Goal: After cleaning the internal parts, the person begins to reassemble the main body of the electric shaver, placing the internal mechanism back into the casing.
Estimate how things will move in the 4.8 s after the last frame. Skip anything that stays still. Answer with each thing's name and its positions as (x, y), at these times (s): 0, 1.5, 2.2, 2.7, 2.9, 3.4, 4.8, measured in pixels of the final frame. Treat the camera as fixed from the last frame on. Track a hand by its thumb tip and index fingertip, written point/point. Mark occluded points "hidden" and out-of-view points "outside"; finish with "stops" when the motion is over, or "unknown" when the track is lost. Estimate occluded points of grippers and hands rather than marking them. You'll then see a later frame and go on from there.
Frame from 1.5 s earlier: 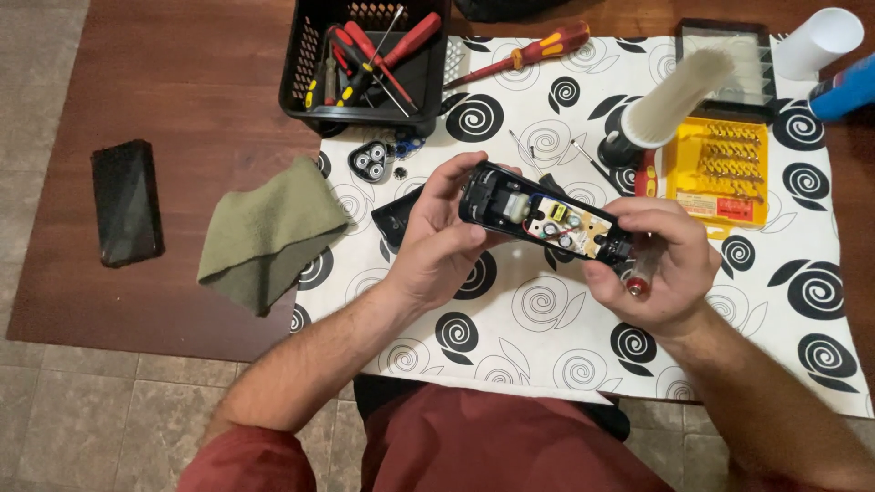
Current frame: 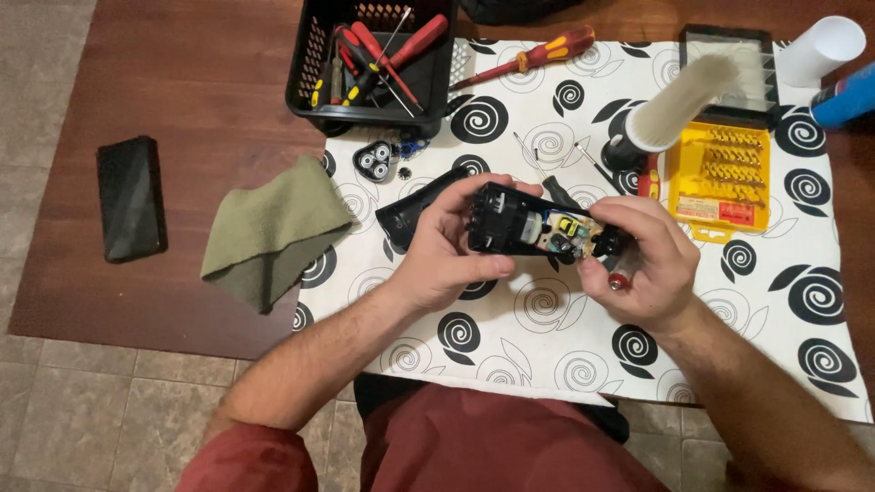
open shaver body with circuit board: (544, 230) (530, 256) (519, 249) (543, 219) (537, 217) (533, 220) (526, 256)
clear tester screwdriver with red cap: (625, 272) (597, 250) (578, 259) (647, 279) (642, 274) (634, 275) (623, 272)
left hand: (520, 271)/(511, 177) (550, 299)/(534, 221) (547, 286)/(521, 205) (512, 240)/(492, 156) (485, 218)/(485, 142) (464, 218)/(481, 150) (516, 236)/(523, 182)
right hand: (583, 252)/(598, 207) (576, 232)/(554, 195) (567, 250)/(544, 208) (572, 262)/(605, 211) (574, 258)/(603, 214) (566, 264)/(593, 222) (572, 249)/(569, 218)

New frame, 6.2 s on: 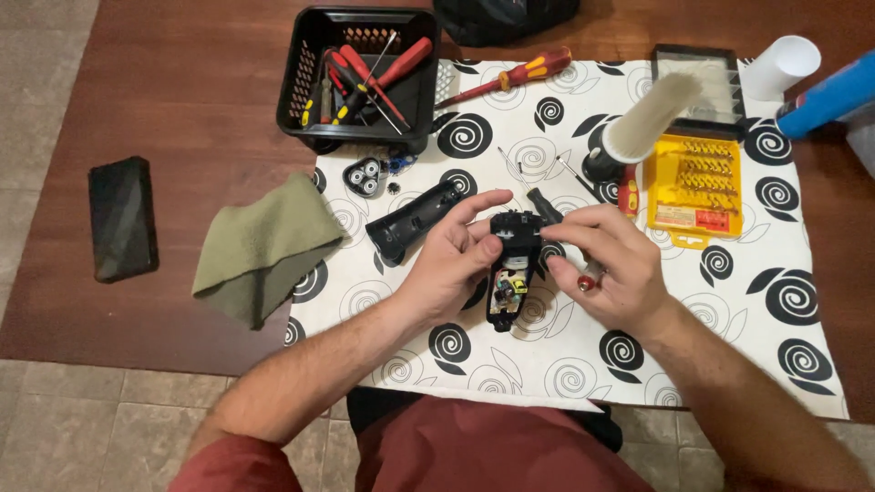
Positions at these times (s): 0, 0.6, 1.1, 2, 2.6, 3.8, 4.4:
open shaver body with circuit board: (511, 268) (514, 269) (515, 264) (512, 253) (502, 242) (515, 245) (515, 247)
clear tester screwdriver with red cap: (592, 275) (591, 274) (595, 271) (588, 289) (568, 283) (584, 280) (590, 279)
left hand: (509, 234)/(516, 186) (508, 235)/(515, 188) (509, 233)/(514, 186) (520, 259)/(503, 191) (526, 265)/(500, 201) (510, 252)/(505, 191) (515, 261)/(510, 196)
right hand: (547, 251)/(543, 229) (548, 247)/(544, 230) (554, 244)/(548, 225) (549, 258)/(544, 241) (542, 254)/(529, 244) (553, 247)/(543, 229) (557, 245)/(549, 232)

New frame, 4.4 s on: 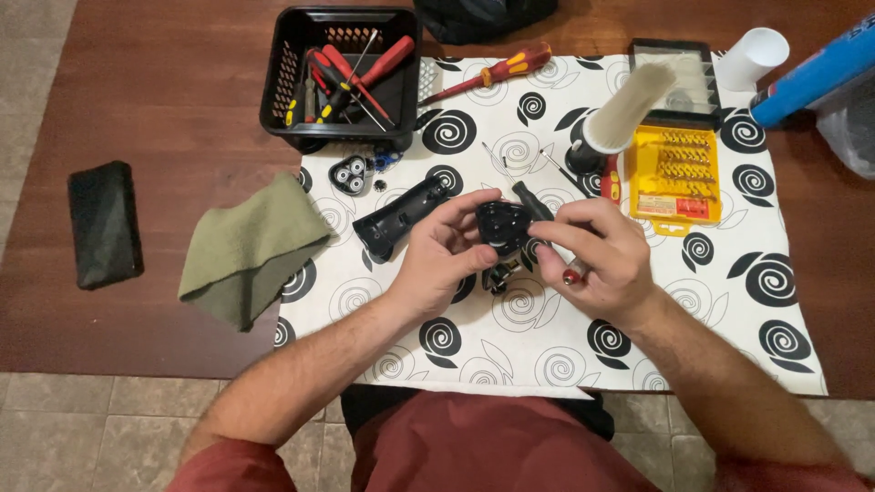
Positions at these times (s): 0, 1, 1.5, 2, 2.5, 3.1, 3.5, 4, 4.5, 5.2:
open shaver body with circuit board: (502, 242) (501, 244) (501, 243) (500, 241) (500, 245) (501, 236) (491, 241) (479, 243) (478, 243) (507, 258)
clear tester screwdriver with red cap: (576, 271) (568, 271) (577, 270) (569, 263) (563, 276) (587, 227) (594, 224) (575, 191) (563, 181) (552, 195)
left hand: (501, 256)/(495, 192) (502, 256)/(494, 192) (502, 256)/(495, 192) (504, 255)/(495, 192) (526, 280)/(502, 202) (489, 237)/(472, 183) (455, 204)/(468, 180) (456, 194)/(476, 186) (468, 198)/(482, 206) (522, 286)/(514, 225)
right hand: (542, 238)/(534, 226) (538, 239)/(530, 228) (542, 238)/(532, 225) (541, 235)/(532, 223) (520, 265)/(524, 234) (569, 213)/(573, 192) (578, 200)/(568, 197) (581, 190)/(572, 171) (578, 204)/(558, 187) (531, 274)/(512, 202)

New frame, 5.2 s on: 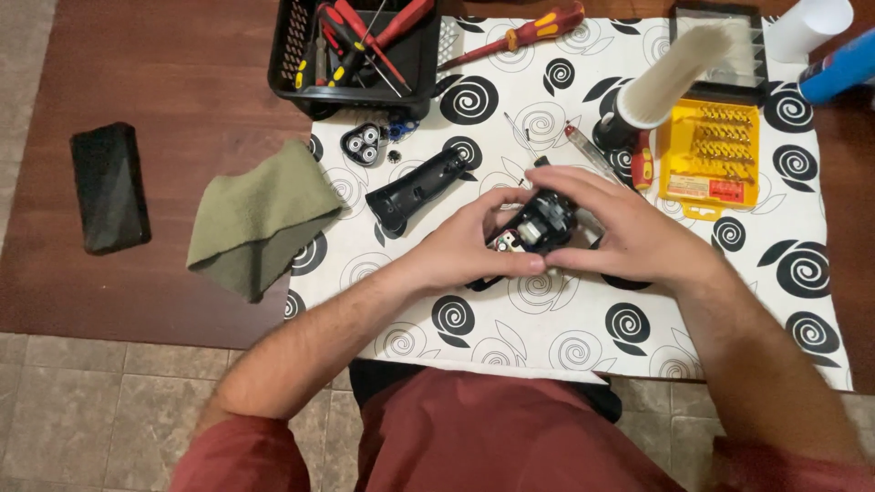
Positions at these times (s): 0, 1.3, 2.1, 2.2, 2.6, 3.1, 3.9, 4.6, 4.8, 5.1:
open shaver body with circuit board: (526, 235) (495, 231) hidden hidden hidden hidden (360, 222) stops
black shaver casing cover: (414, 190) (501, 179) (480, 187) (479, 188) (483, 185) (469, 164) (491, 190) (489, 204) stops
white-bristled brush with black handle: (645, 98) (645, 98) (645, 98) (645, 98) (645, 98) (645, 98) (654, 144) (629, 167) (609, 149) (610, 147)
left hand: (540, 265)/(532, 200) (489, 211)/(476, 136) (484, 217)/(442, 140) (483, 217)/(441, 139) (481, 214)/(440, 139) (465, 191)/(429, 114) (489, 212)/(473, 134) (478, 193)/(486, 140) (473, 189)/(483, 145) (477, 190)/(493, 148)
right hand: (549, 253)/(534, 176) (496, 253)/(508, 211) (510, 216)/(503, 168) (514, 216)/(502, 163) (540, 216)/(513, 152) (579, 196)/(594, 168) (675, 168)/(717, 125) (655, 173)/(690, 142) (636, 164)/(674, 139) (641, 157)/(678, 134)

